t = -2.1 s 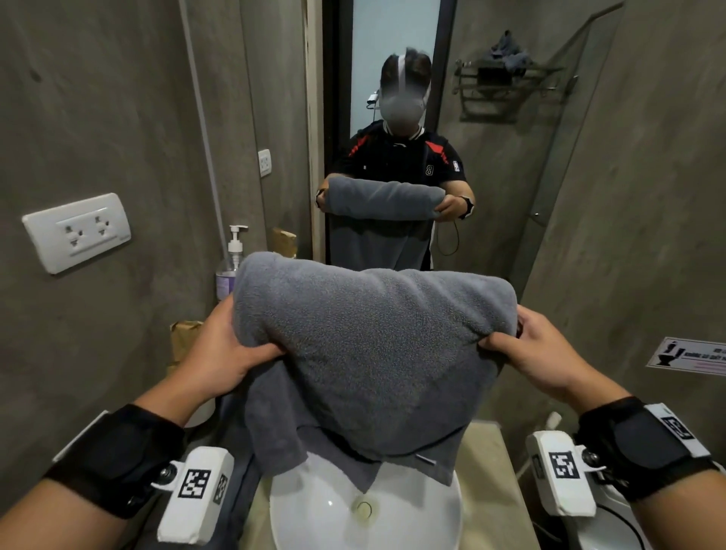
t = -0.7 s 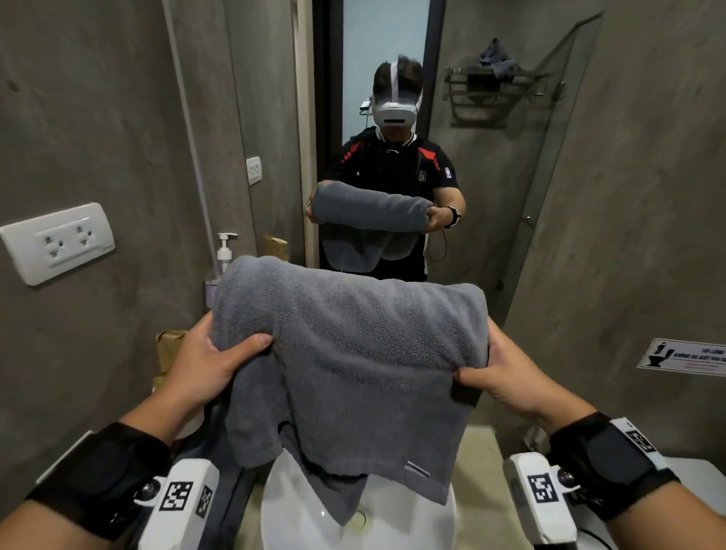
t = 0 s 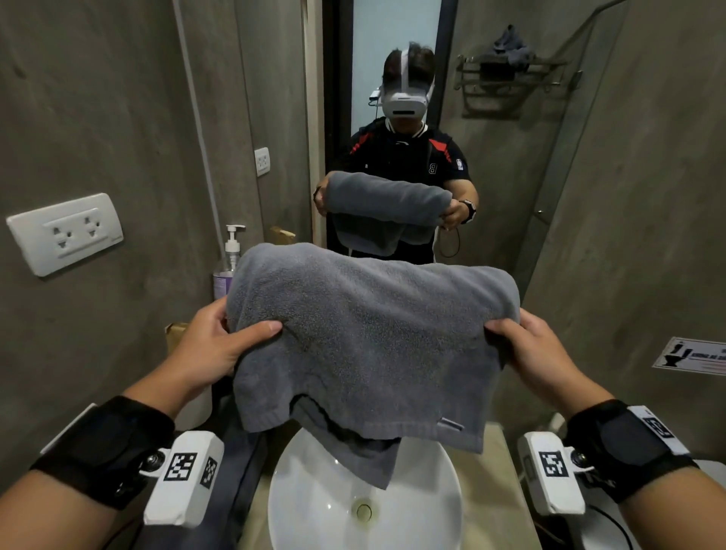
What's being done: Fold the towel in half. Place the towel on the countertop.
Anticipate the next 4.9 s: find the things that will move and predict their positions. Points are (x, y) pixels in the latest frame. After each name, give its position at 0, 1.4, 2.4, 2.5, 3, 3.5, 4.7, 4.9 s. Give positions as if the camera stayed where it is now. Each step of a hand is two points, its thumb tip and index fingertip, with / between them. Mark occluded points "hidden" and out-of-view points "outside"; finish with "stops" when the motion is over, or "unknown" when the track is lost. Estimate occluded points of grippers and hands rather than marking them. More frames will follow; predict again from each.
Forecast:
gray bath towel: (370, 338) (370, 365) (367, 449) (361, 469) (350, 495) (367, 465) (380, 478) (376, 476)
left hand: (271, 327)/(265, 298) (281, 363)/(278, 331) (359, 424)/(348, 380) (355, 447)/(352, 399) (324, 486)/(356, 440) (336, 460)/(335, 462) (347, 463)/(377, 450) (355, 454)/(377, 447)
right hand: (488, 322)/(478, 319) (479, 386)/(470, 370) (438, 510)/(436, 481) (434, 504)/(431, 474) (367, 536)/(344, 477) (367, 510)/(372, 464) (377, 537)/(384, 460) (382, 534)/(378, 456)

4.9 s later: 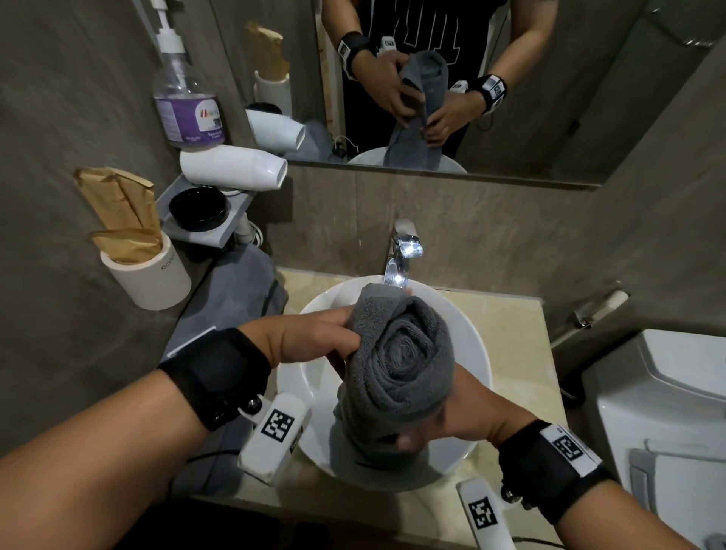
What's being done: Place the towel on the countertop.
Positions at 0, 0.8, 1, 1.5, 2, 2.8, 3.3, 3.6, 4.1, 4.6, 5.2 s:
gray bath towel: (395, 374) (421, 319) (403, 333) (236, 327) (191, 359) (185, 360) (183, 359) (191, 358) (197, 359) (217, 349) (297, 385)
left hand: (366, 356)/(397, 342) (416, 400)/(373, 298) (386, 378)/(361, 293) (225, 428)/(181, 361) (157, 459)/(116, 398) (152, 477)/(113, 416) (173, 463)/(102, 388) (180, 457)/(131, 377) (177, 427)/(132, 353) (211, 436)/(177, 363) (288, 445)/(248, 380)
right hand: (400, 437)/(398, 345) (420, 316)/(440, 275) (396, 350)/(417, 306) (251, 289)/(287, 278) (211, 324)/(237, 318) (215, 302)/(247, 278) (200, 295)/(248, 255) (212, 317)/(218, 266) (201, 297)/(217, 261) (241, 315)/(258, 263) (313, 361)/(345, 322)

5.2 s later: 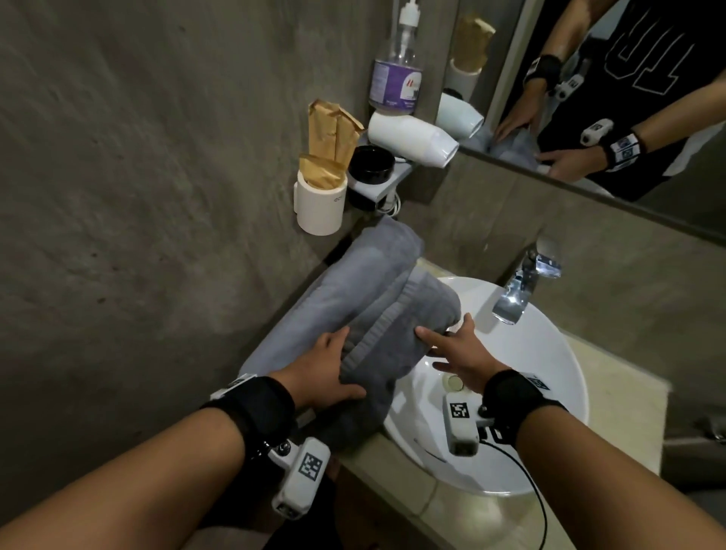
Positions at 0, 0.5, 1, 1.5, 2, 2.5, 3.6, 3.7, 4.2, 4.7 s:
gray bath towel: (391, 346) (368, 341) (372, 331) (364, 337) (350, 308) (330, 277) (323, 287) (322, 288) (317, 287) (314, 288)
left hand: (369, 390)/(352, 322) (330, 369)/(333, 316) (341, 381)/(339, 311) (314, 340)/(312, 315) (327, 334)/(308, 281) (298, 343)/(310, 266) (288, 322)/(313, 267) (281, 320)/(312, 266) (273, 326)/(297, 275) (278, 338)/(293, 292)
right hand: (415, 330)/(450, 312) (381, 312)/(391, 317) (397, 283)/(431, 296) (392, 305)/(401, 315) (365, 265)/(386, 288) (355, 260)/(391, 229) (333, 262)/(347, 216) (333, 258)/(346, 213) (343, 280)/(332, 245) (339, 279)/(326, 246)

